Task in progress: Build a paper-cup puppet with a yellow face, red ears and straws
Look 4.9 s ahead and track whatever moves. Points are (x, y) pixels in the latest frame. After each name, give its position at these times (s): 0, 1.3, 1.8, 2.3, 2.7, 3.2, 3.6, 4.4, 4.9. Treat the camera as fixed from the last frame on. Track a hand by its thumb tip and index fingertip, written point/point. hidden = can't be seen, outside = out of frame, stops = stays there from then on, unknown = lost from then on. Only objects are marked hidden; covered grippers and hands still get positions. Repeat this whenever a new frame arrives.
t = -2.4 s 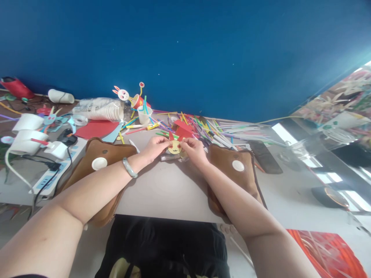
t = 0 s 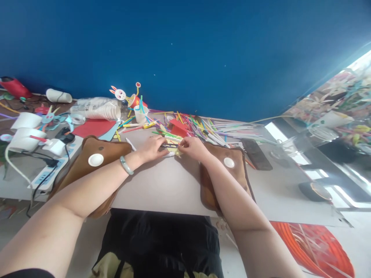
yellow paper face with red ears: (169, 127) (169, 127) (169, 127) (169, 127) (169, 127) (171, 122) (186, 115) (184, 131) (179, 139)
white paper cup with blue straws: (141, 114) (141, 114) (141, 114) (141, 114) (141, 114) (142, 113) (148, 100) (169, 153) (172, 160)
small white glue tube: (170, 154) (170, 143) (166, 143) (154, 138) (145, 135) (130, 129) stops
left hand: (170, 150)/(168, 146) (172, 146)/(169, 145) (169, 145)/(167, 143) (142, 139)/(144, 142) (141, 119)/(141, 121) (144, 106)/(143, 106) (146, 92)/(146, 92) (171, 142)/(170, 141) (175, 149)/(176, 147)
right hand: (180, 147)/(181, 148) (177, 140)/(176, 141) (173, 142)/(172, 141) (175, 135)/(175, 135) (168, 128)/(172, 126) (173, 122)/(176, 124) (190, 113)/(193, 119) (188, 135)/(191, 139) (177, 146)/(179, 149)

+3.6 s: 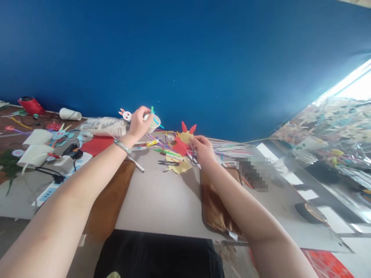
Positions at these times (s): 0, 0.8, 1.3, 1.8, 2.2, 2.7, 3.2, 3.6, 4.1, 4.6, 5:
yellow paper face with red ears: (187, 137) (185, 152) (181, 159) (178, 160) (184, 156) (179, 159) stops
white paper cup with blue straws: (153, 123) (170, 171) (174, 178) (172, 179) (171, 178) (171, 180) (171, 184) stops
left hand: (152, 116)/(151, 116) (173, 161)/(172, 160) (176, 168)/(178, 166) (175, 166)/(176, 166) (176, 165)/(177, 163) (178, 167)/(177, 166) (178, 164)/(178, 166) (178, 164)/(178, 166) (181, 166)/(179, 165) (181, 165)/(179, 167) (181, 168)/(181, 166)
right hand: (190, 136)/(192, 140) (189, 155)/(191, 158) (179, 165)/(181, 168) (178, 163)/(185, 160) (184, 158)/(187, 161) (177, 161)/(181, 161) (177, 162)/(181, 162) (176, 162)/(180, 163) (177, 161)/(178, 162) stops

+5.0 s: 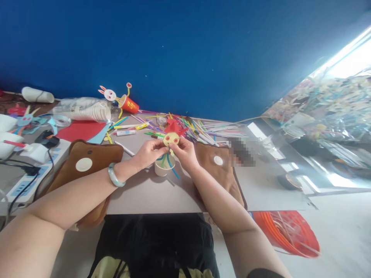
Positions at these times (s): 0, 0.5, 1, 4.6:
yellow paper face with red ears: (171, 140) (171, 138) (176, 136) (151, 126)
white paper cup with blue straws: (163, 166) (165, 167) (164, 165) (158, 149)
left hand: (174, 149)/(173, 148) (172, 151)/(172, 149) (171, 150)/(168, 148) (157, 130)/(157, 132)
right hand: (169, 143)/(169, 143) (170, 141)/(174, 145) (174, 139)/(176, 143) (141, 134)/(140, 140)

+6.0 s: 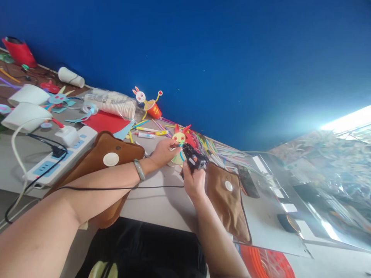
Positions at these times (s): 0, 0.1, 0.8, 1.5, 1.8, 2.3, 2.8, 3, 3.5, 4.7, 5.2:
black hot glue gun: (194, 158) (194, 158) (195, 157) (195, 158) (195, 158) (194, 158) (194, 159) (196, 159) (196, 158) (174, 131) (72, 112)
right hand: (185, 161)/(182, 170) (184, 161)/(182, 169) (184, 162)/(181, 167) (185, 162)/(182, 169) (184, 162)/(182, 167) (184, 162)/(181, 167) (185, 163)/(182, 168) (186, 162)/(182, 168) (185, 162)/(182, 165) (149, 135)/(158, 113) (69, 119)/(83, 106)

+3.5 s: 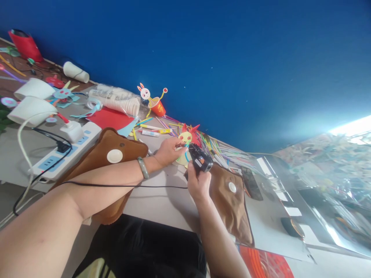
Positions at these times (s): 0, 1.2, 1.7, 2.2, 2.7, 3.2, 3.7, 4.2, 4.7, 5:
yellow paper face with red ears: (185, 138) hidden hidden (184, 134) (192, 149) (203, 147) (200, 150) stops
white paper cup with blue straws: (183, 158) hidden hidden (181, 158) (185, 171) stops
black hot glue gun: (200, 158) (181, 130) (77, 108) (86, 123) stops
right hand: (190, 162)/(186, 165) (155, 133)/(165, 111) (74, 115)/(88, 102) (195, 137)/(198, 130) (196, 151)/(196, 158) (204, 150)/(206, 154) (201, 152)/(203, 156) (198, 153)/(202, 157) stops

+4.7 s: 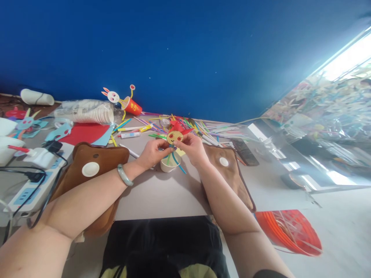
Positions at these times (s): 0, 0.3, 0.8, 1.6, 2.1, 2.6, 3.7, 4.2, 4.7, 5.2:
yellow paper face with red ears: (175, 137) (175, 138) (175, 137) (175, 138) (175, 137) (168, 130) (168, 133) (169, 133) (173, 137) (174, 136)
white paper cup with blue straws: (169, 163) (169, 163) (169, 164) (169, 164) (169, 163) (166, 153) (165, 154) (164, 156) (166, 159) (166, 161)
left hand: (174, 149)/(169, 151) (174, 149)/(171, 151) (174, 149)/(171, 151) (173, 149)/(171, 151) (175, 148)/(172, 150) (170, 141)/(167, 141) (169, 144)/(167, 143) (169, 145)/(170, 143) (171, 147)/(172, 145) (172, 150)/(169, 149)
right hand: (171, 142)/(180, 142) (172, 142)/(180, 141) (172, 142)/(181, 135) (173, 143)/(180, 136) (172, 141)/(176, 140) (170, 150)/(173, 141) (169, 156)/(164, 143) (167, 155)/(167, 137) (169, 140)/(170, 139) (171, 139)/(171, 140)

